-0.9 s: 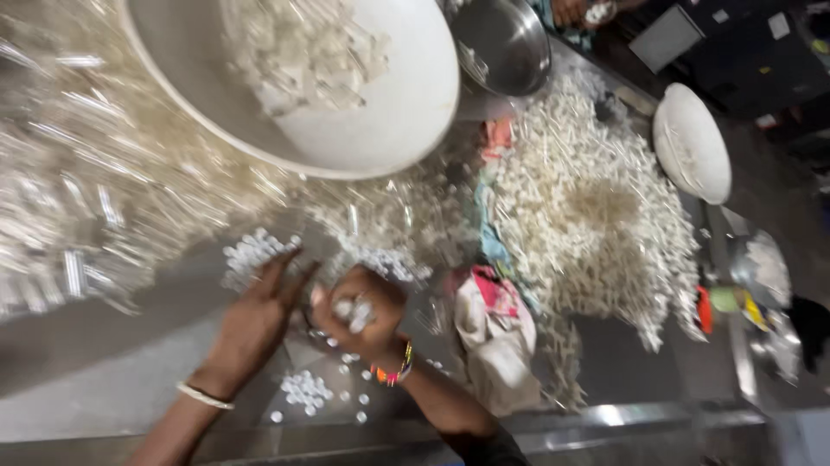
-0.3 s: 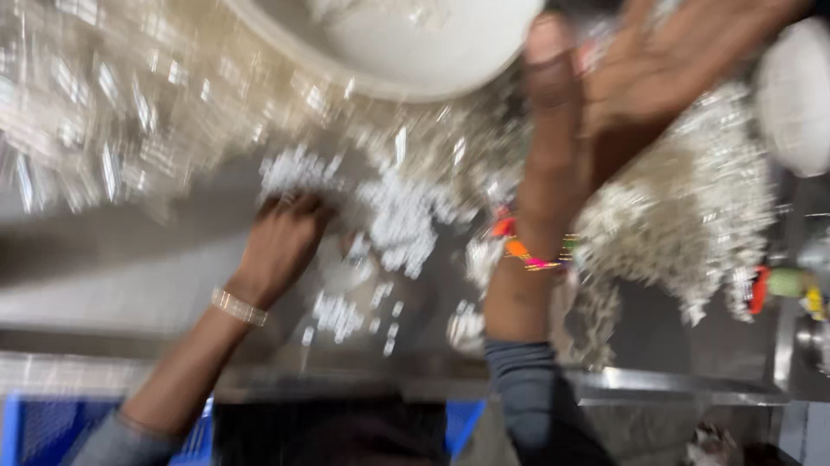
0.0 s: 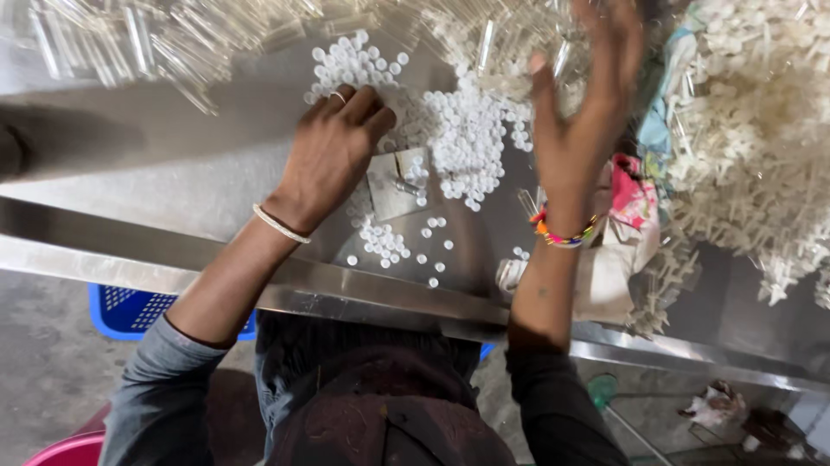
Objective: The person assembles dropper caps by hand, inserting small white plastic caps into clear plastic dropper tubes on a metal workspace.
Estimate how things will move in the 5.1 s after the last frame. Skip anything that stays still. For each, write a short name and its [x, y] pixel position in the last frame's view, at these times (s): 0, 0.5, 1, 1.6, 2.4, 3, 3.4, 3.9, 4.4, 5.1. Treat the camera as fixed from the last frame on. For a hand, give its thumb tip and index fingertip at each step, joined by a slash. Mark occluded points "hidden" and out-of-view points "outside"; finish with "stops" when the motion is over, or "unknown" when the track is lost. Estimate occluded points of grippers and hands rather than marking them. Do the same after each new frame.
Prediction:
bunch of clear tubes with white caps: hidden [482, 70] [433, 187] [459, 201] [471, 204] [468, 166] [426, 188] [509, 197] [470, 192] [430, 190]
left hand: [372, 130]/[384, 123] [388, 131]/[387, 119] [414, 173]/[428, 162] [422, 202]/[424, 188] [401, 123]/[402, 114] [424, 174]/[435, 163] [401, 148]/[406, 134] [398, 133]/[405, 126] [421, 195]/[438, 185] [390, 142]/[427, 121]
right hand: [534, 68]/[590, 7] [480, 98]/[476, 77] [439, 194]/[445, 166] [449, 206]/[455, 190] [460, 166]/[463, 152] [464, 166]/[480, 142] [419, 184]/[430, 166] [487, 169]/[499, 157] [461, 183]/[465, 152] [420, 184]/[428, 168]

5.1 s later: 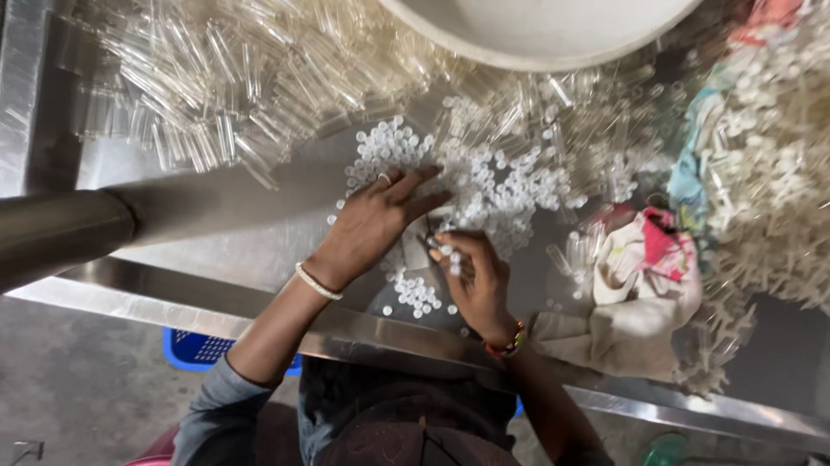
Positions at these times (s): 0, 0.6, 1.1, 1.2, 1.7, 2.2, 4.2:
bunch of clear tubes with white caps: [450, 256] [460, 218] [467, 188] [469, 182] [479, 189] [501, 240] [525, 248]
left hand: [412, 212]/[446, 192] [420, 212]/[448, 193] [412, 202]/[421, 189] [409, 204]/[431, 183] [429, 212]/[432, 201] [434, 227]/[435, 214] [437, 150]/[430, 147]
right hand: [440, 251]/[448, 236] [478, 172]/[456, 146] [469, 179]/[451, 152] [471, 184]/[475, 158] [474, 186]/[480, 169] [480, 222]/[489, 228] [532, 215]/[545, 158]

